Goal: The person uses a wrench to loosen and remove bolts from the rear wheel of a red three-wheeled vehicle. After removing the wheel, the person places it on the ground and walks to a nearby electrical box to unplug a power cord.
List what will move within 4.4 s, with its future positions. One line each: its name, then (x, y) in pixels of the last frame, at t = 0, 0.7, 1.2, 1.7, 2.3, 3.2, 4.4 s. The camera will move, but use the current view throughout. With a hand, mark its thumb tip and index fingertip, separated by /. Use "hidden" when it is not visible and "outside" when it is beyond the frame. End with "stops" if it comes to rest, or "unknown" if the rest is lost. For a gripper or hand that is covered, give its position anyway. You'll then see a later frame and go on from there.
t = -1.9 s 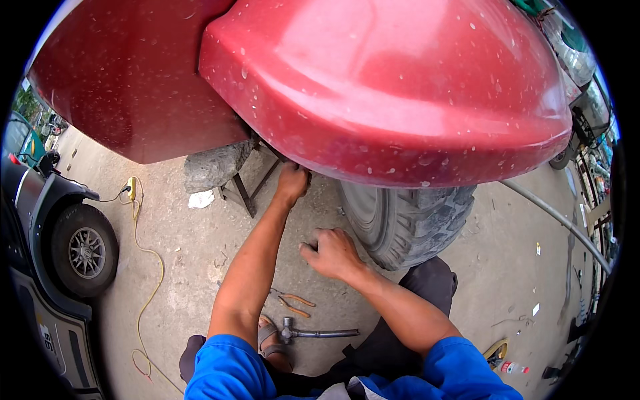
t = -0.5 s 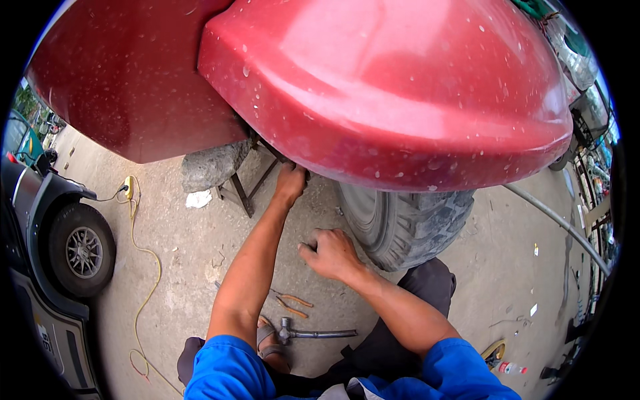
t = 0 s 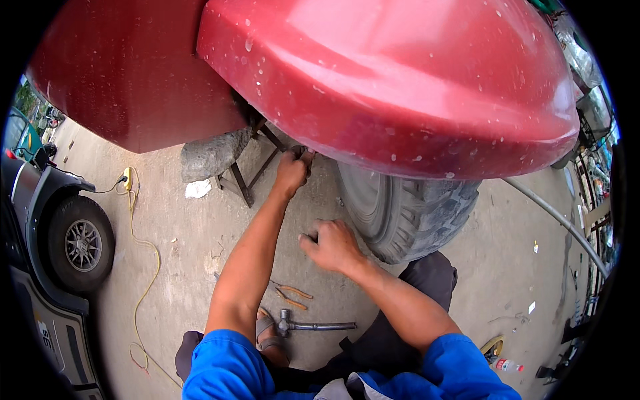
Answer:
ball-peen hammer: (310, 326) (310, 326) (310, 326) (307, 326) (255, 299) (278, 302) (276, 218)
large adjustable wrench: hidden (315, 258) (315, 258) (315, 258) (329, 284) (328, 304) (328, 304)
small castle nut: hidden (308, 148) (301, 227) (322, 287) stops
left hand: (309, 148)/(310, 162) (310, 139)/(313, 156) (312, 231)/(305, 233) (321, 324)/(323, 320) (289, 281)/(281, 279) (295, 358)/(315, 343) (297, 391)/(298, 369)
right hand: (304, 238)/(317, 236) (307, 233)/(323, 235) (307, 232)/(322, 234) (315, 237)/(331, 235) (334, 306)/(334, 293) (278, 254)/(281, 257) (281, 182)/(286, 184)

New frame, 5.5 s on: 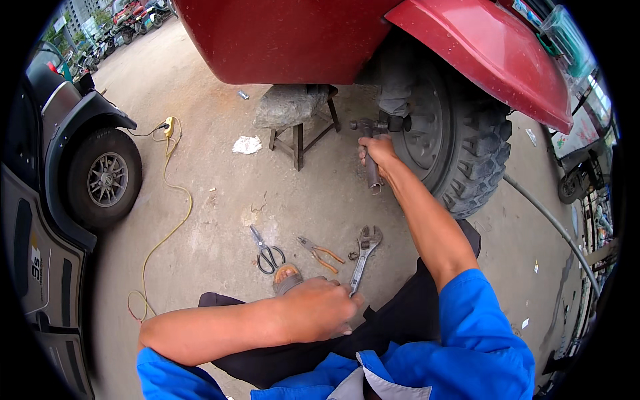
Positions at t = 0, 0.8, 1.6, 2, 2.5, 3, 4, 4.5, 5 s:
ball-peen hammer: (370, 155) (356, 246) (348, 275) (367, 278) (392, 281) stops
large adjustable wrench: (362, 260) (362, 260) (362, 260) (362, 260) (362, 260) (362, 260) (362, 260) (372, 271) (402, 270)
wheel with knobby tire: (452, 140) (452, 140) (452, 140) (452, 140) (452, 140) (448, 154) (399, 136) stops
left hand: (343, 330)/(346, 304) (315, 346)/(316, 327) (332, 322)/(339, 315) (359, 315)/(363, 306) (368, 315)/(364, 302) (362, 329)/(353, 313) (351, 323)/(343, 309) (351, 317)/(344, 303) (382, 306)/(372, 297)
right hand: (360, 140)/(362, 144) (347, 238)/(348, 240) (333, 274)/(337, 274) (355, 273)/(357, 278) (440, 235)/(437, 233) (494, 182)/(478, 171) (356, 271)/(363, 274) (339, 288)/(350, 283) (369, 256)/(366, 259)

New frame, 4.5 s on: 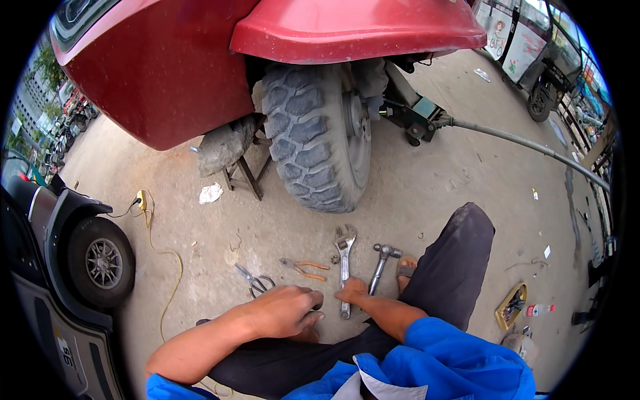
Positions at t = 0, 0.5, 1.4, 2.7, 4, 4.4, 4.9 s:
large adjustable wrench: (345, 269) (363, 257) (391, 169) (416, 158) (418, 149) (401, 151) (408, 146)
left hand: (322, 318)/(313, 308) (349, 300)/(336, 295) (353, 263)/(365, 249) (440, 209)/(442, 206) (451, 177)/(458, 187) (429, 189)/(433, 205) (432, 184)/(438, 200)
right hand: (338, 294)/(348, 285) (351, 254)/(350, 258) (379, 185)/(383, 190) (398, 159)/(403, 166) (408, 147)/(412, 147) (396, 154)/(400, 156) (399, 153)/(403, 154)

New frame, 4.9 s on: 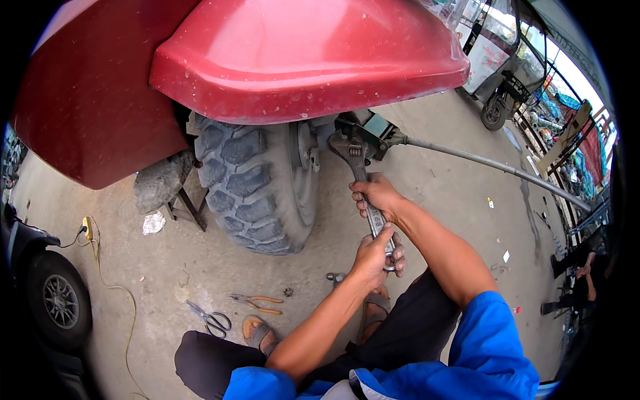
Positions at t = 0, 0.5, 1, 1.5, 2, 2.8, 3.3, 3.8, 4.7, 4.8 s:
large adjustable wrench: (369, 198) (347, 204) (330, 198) (346, 198) (348, 193) (347, 190) (341, 190) (355, 189) (359, 191) (360, 192)
left hand: (391, 223)/(397, 239) (356, 226)/(361, 244) (322, 225)/(329, 243) (364, 247)/(361, 255) (357, 235)/(353, 245) (362, 234)/(356, 239) (357, 237)/(352, 241) (364, 235)/(359, 240) stops
right hand: (352, 186)/(356, 186) (334, 184)/(334, 185) (320, 182)/(322, 188) (328, 179)/(335, 182) (336, 178)/(339, 179) (334, 177)/(333, 179) (334, 181)/(333, 182) (340, 179)/(339, 181) (346, 179)/(345, 181) (349, 177)/(348, 179)

